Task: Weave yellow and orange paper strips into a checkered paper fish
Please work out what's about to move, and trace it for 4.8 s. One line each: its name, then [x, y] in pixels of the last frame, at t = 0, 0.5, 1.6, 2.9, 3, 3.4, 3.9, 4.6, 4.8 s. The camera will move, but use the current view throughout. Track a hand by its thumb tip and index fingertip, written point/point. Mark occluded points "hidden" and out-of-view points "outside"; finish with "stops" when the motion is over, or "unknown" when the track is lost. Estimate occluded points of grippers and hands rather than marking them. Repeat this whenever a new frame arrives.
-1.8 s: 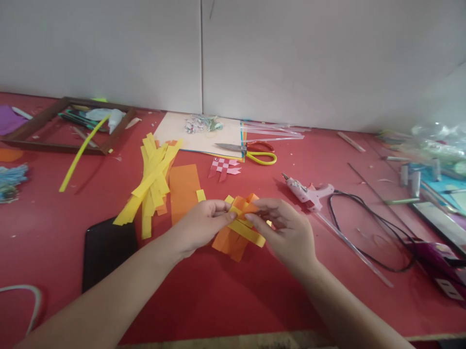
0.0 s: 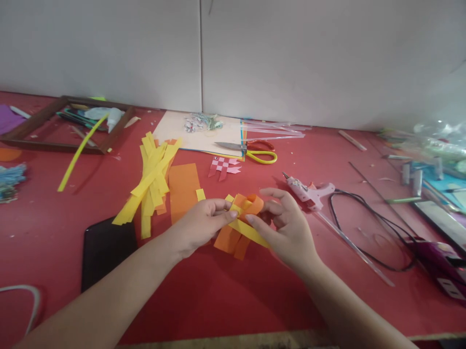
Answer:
right hand: [249, 215]/[260, 197] [250, 216]/[260, 200] [253, 215]/[265, 195] [253, 209]/[260, 194] [252, 211]/[260, 195] [252, 210]/[260, 197] [257, 209]/[263, 195] [262, 208]/[270, 189] [261, 210]/[266, 191]

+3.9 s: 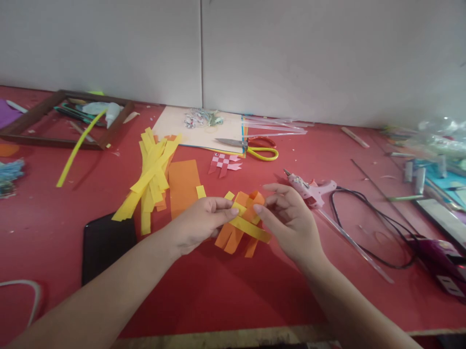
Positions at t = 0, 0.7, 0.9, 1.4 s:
left hand: [247, 209]/[240, 216] [238, 206]/[237, 211] stops

